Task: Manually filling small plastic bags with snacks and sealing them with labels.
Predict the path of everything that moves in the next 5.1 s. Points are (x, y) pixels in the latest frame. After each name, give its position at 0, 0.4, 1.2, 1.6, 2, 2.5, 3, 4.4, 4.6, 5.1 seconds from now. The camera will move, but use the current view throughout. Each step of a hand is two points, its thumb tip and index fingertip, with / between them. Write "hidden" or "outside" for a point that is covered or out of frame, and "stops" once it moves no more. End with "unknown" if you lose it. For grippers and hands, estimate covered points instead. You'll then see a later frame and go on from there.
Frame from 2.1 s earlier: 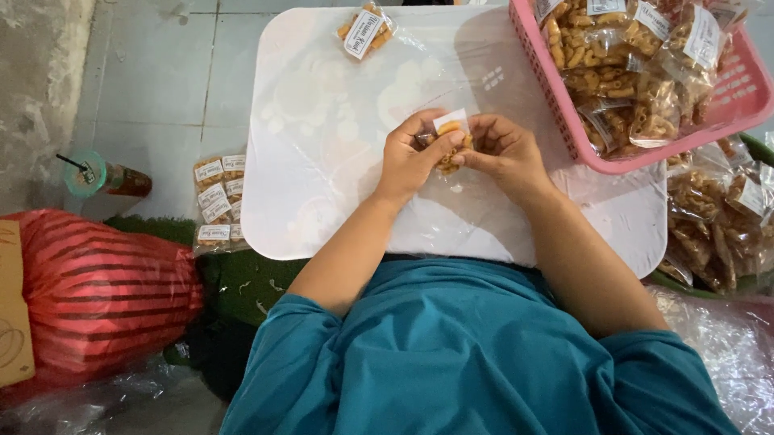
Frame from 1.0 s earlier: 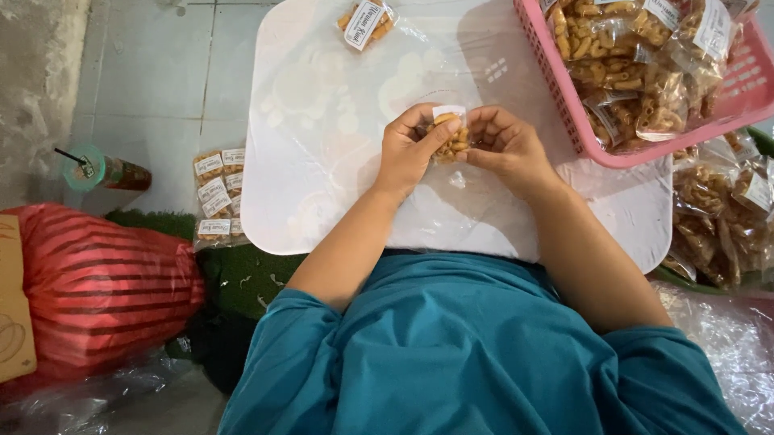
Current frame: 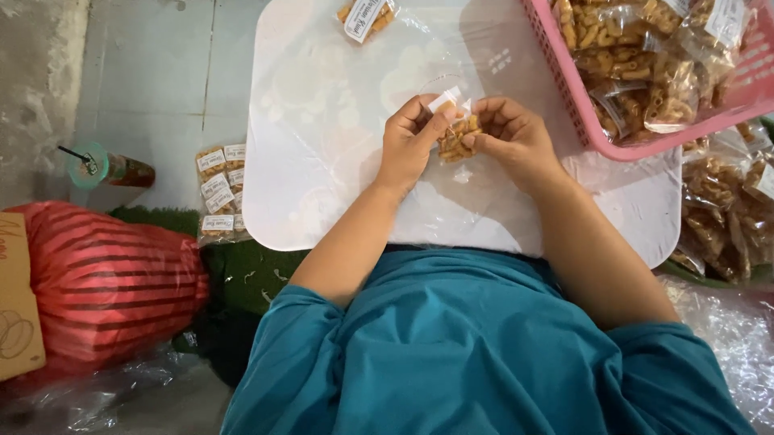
small labeled snack packet: (456, 127) (450, 128) (465, 131) (485, 137) (482, 115) (491, 119) (496, 122) (484, 115) stops
left hand: (453, 111)/(450, 107) (447, 109)/(445, 121) (444, 110)/(452, 83) (462, 136)/(486, 114) (460, 133)/(470, 108) (471, 137)/(476, 107) (473, 131)/(483, 102) (473, 122)/(467, 102) (452, 107)/(470, 92) (445, 109)/(471, 93)
right hand: (467, 140)/(473, 110) (468, 140)/(474, 108) (486, 111)/(486, 106) (504, 116)/(496, 108) (556, 124)/(562, 111) (538, 132)/(541, 109) (525, 130)/(539, 111) (529, 119)/(523, 105) (526, 120)/(517, 102) (523, 113)/(518, 98)

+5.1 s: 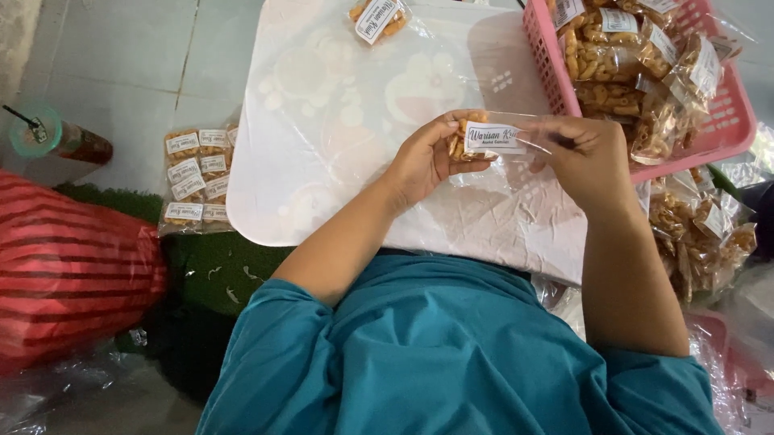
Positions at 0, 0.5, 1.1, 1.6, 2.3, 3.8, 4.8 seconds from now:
small labeled snack packet: (486, 138) (484, 137) (468, 143) (473, 132) (472, 130) (474, 171) (466, 180)
left hand: (452, 125)/(478, 113) (473, 139)/(483, 113) (459, 129)/(483, 112) (447, 114)/(480, 114) (467, 125)/(470, 124) (469, 135)/(472, 132) (466, 156)/(468, 153)
right hand: (527, 139)/(525, 125) (508, 135)/(519, 129) (560, 123)/(550, 122) (493, 122)/(497, 111) (471, 152)/(491, 124) (501, 146)/(500, 130) (503, 175)/(480, 159)

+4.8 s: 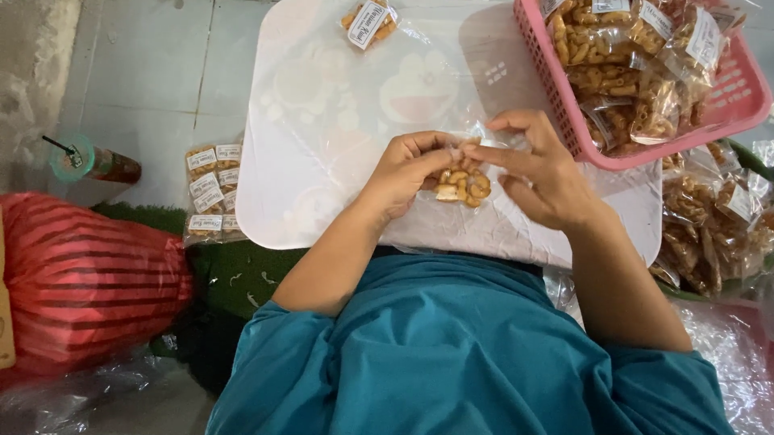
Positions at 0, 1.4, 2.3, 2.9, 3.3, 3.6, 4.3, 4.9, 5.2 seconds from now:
small labeled snack packet: (462, 176) (518, 192) (453, 170) (455, 161) (408, 131) (376, 111) (337, 51) (335, 33) (332, 42)
left hand: (461, 152)/(464, 149) (453, 206)/(455, 164) (444, 157)/(459, 135) unknown
right hand: (499, 169)/(473, 154) (530, 201)/(567, 174) (466, 195)/(470, 171) (448, 199)/(456, 176) (427, 191)/(438, 173) (399, 171)/(391, 138) (338, 121)/(331, 74) (341, 106)/(334, 63) (363, 127)/(357, 85)

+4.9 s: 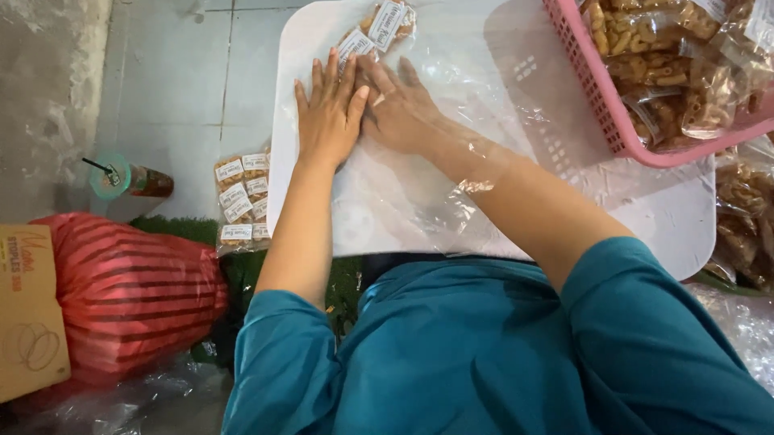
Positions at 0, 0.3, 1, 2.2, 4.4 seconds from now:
small labeled snack packet: (353, 48) (347, 65) stops
small clear snack packet: hidden hidden (737, 95) (567, 124) hidden
left hand: (366, 91)/(351, 59) (375, 98)/(354, 63) (384, 107)/(347, 67) (506, 150)/(512, 90) (473, 131)/(481, 123)
right hand: (363, 117)/(355, 75) (387, 138)/(379, 95) (708, 113)/(754, 80) (619, 89)/(615, 72) outside

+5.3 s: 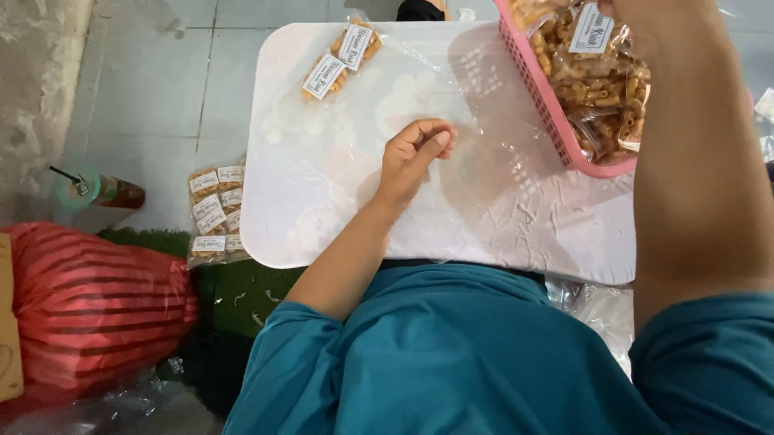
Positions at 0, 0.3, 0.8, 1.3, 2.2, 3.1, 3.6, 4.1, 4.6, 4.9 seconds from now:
small labeled snack packet: hidden (467, 121) (469, 127) (465, 130) (471, 149) (462, 169) (461, 169) (457, 160) (459, 144) (456, 142)
left hand: (444, 137)/(450, 126) (437, 140)/(446, 118) (453, 153)/(447, 139) (449, 151)/(444, 132) (457, 153)/(450, 140) (455, 153)/(453, 148) (448, 144)/(444, 141) (446, 139)/(440, 138) (451, 141)/(438, 121) (457, 147)/(441, 139)

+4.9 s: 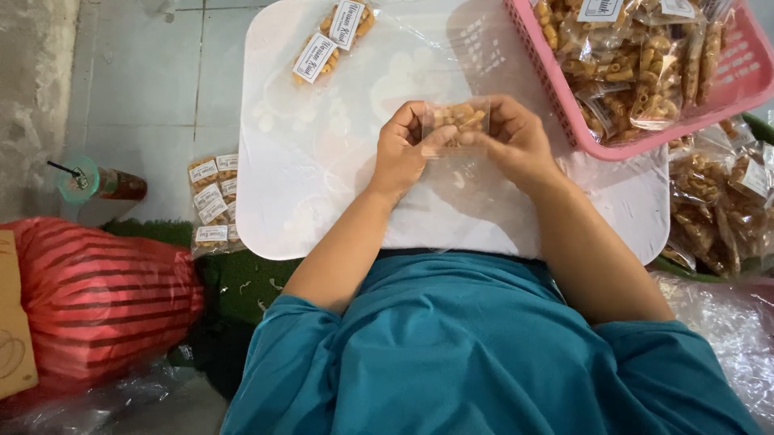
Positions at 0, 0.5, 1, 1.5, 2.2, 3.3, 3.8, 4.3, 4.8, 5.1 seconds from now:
small labeled snack packet: (456, 124) (451, 129) (450, 117) (471, 117) (458, 129) (516, 176) (463, 173) (386, 149) (326, 130) (309, 121)
left hand: (457, 130)/(440, 122) (445, 128)/(438, 87) (424, 112)/(434, 101) (451, 131)/(451, 111) (441, 130)/(445, 114) (453, 195)/(456, 156) (448, 179)/(459, 145) (448, 176)/(458, 135) (448, 171)/(457, 128) (450, 171)/(455, 128)
right hand: (461, 146)/(473, 103) (462, 142)/(454, 134) (471, 135)/(471, 113) (489, 116)/(496, 90) (510, 127)/(506, 92) (536, 182)/(533, 182) (476, 182)/(471, 187) (434, 179)/(429, 176) (367, 166)/(341, 144) (352, 156)/(326, 133)

